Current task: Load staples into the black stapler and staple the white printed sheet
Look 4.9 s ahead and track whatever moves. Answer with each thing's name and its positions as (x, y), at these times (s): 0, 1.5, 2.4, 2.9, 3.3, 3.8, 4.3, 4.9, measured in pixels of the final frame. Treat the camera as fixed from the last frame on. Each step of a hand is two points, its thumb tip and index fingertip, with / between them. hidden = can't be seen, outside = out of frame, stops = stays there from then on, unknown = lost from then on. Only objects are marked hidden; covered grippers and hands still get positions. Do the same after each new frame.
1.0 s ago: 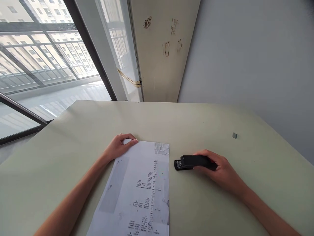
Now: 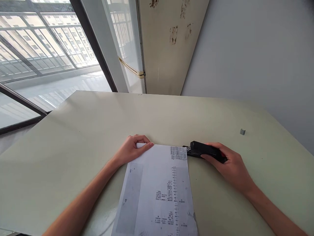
black stapler: (206, 151) (195, 151) stops
white printed sheet: (157, 193) (160, 196) stops
right hand: (203, 153)/(204, 148) (187, 132)/(181, 135) (183, 132)/(181, 138) stops

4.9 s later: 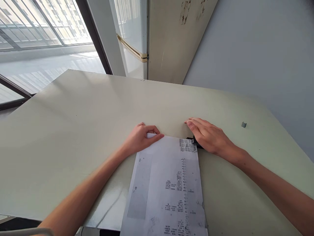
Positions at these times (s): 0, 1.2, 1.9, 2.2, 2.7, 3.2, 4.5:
black stapler: (199, 144) hidden (204, 142) (206, 143) (207, 140) (211, 135) (226, 145)
white printed sheet: (166, 186) (165, 186) (162, 183) (160, 178) (161, 172) (163, 173) (186, 180)
left hand: (164, 136)/(159, 140) (163, 135)/(159, 139) (158, 135)/(157, 138) (153, 132)/(152, 137) (151, 129)/(148, 134) (152, 130)/(148, 135) (171, 148)/(171, 143)
right hand: (191, 123)/(185, 127) (187, 123)/(182, 120) (211, 132)/(199, 135) (217, 133)/(204, 139) (217, 133)/(206, 136) (206, 146)/(202, 143) (219, 140)/(218, 152)

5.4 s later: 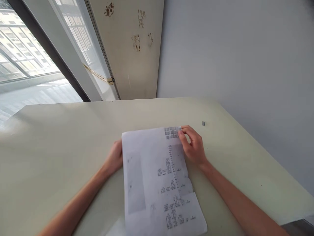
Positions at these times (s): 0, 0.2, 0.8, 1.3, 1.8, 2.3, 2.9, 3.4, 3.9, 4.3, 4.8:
black stapler: (134, 135) (125, 133) (121, 132) (130, 138) (143, 145) (143, 146) (142, 147) (144, 154) (151, 160) (149, 163) (154, 153)
white printed sheet: (158, 177) (168, 168) (179, 150) (181, 143) (183, 142) stops
right hand: (180, 132)/(179, 139) (183, 128)/(183, 124) (173, 139)/(172, 128) (174, 139)/(173, 129) (169, 144)/(163, 137) (166, 151)/(156, 142) (165, 151)/(154, 143) (156, 159)/(151, 149) (154, 163)/(155, 160) (155, 154)/(144, 159) (161, 148)/(153, 150)

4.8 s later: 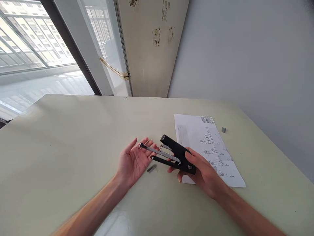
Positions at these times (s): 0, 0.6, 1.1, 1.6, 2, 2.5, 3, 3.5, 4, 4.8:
black stapler: (174, 156) (177, 151) (170, 160) (165, 154) (143, 135) (125, 124) (125, 124) (128, 124) (120, 116) (119, 114)
gray staple strip: (152, 168) (152, 168) (152, 168) (152, 168) (152, 168) (154, 183) (159, 168) (157, 177) (155, 183) (232, 135)
left hand: (140, 139)/(146, 139) (161, 159)/(157, 135) (163, 163)/(162, 147) (157, 153)/(157, 152) (136, 137)/(133, 136) (118, 128)/(116, 126) (122, 130)/(111, 116) (134, 135)/(134, 124) (121, 121)/(120, 108) (121, 122)/(122, 115)
right hand: (184, 152)/(172, 152) (182, 154)/(181, 149) (176, 167)/(172, 157) (177, 161)/(171, 151) (179, 166)/(171, 162) (163, 195)/(153, 192) (171, 175)/(158, 167) (166, 177)/(163, 180) (159, 187)/(156, 188) (233, 133)/(235, 132)

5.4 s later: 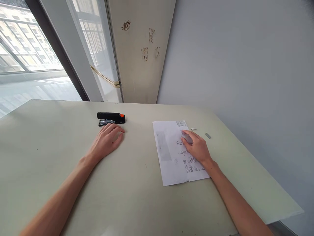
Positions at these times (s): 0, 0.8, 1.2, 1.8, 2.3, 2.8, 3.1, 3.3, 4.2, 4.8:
white printed sheet: (177, 151) (174, 164) (155, 167) (103, 169) (97, 171) (98, 169) stops
gray staple strip: (193, 129) (175, 138) (164, 140) (122, 143) stops
left hand: (122, 134)/(125, 133) (123, 136)/(126, 136) (129, 139)/(129, 135) (108, 144)/(105, 132) (100, 135)/(99, 129) stops
right hand: (184, 137)/(183, 130) (180, 138)/(180, 132) (174, 143)/(171, 142) (170, 143)/(168, 146) (168, 144)/(166, 148) stops

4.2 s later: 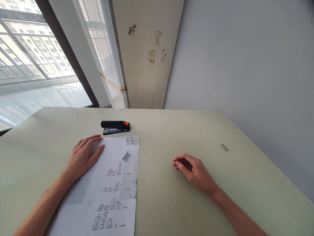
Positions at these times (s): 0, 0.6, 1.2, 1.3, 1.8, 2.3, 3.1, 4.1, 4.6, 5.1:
black stapler: (115, 127) (115, 127) (115, 127) (117, 126) (143, 133) (176, 160) (173, 164) (173, 164) (173, 167) (178, 162)
left hand: (104, 147)/(104, 139) (104, 147)/(103, 139) (112, 128)/(109, 117) (116, 126)/(114, 119) (144, 136)/(142, 129) (180, 164)/(180, 158) (161, 173)/(161, 156) (161, 170)/(165, 165) (160, 170)/(161, 170) (150, 166)/(150, 158)
right hand: (177, 162)/(174, 165) (177, 163)/(174, 166) (177, 162)/(174, 165) (177, 162)/(174, 165) (179, 159)/(176, 160) (190, 148)/(185, 150) (190, 151)/(182, 151) (191, 151)/(182, 153) (173, 171)/(171, 165) (178, 165)/(178, 158)

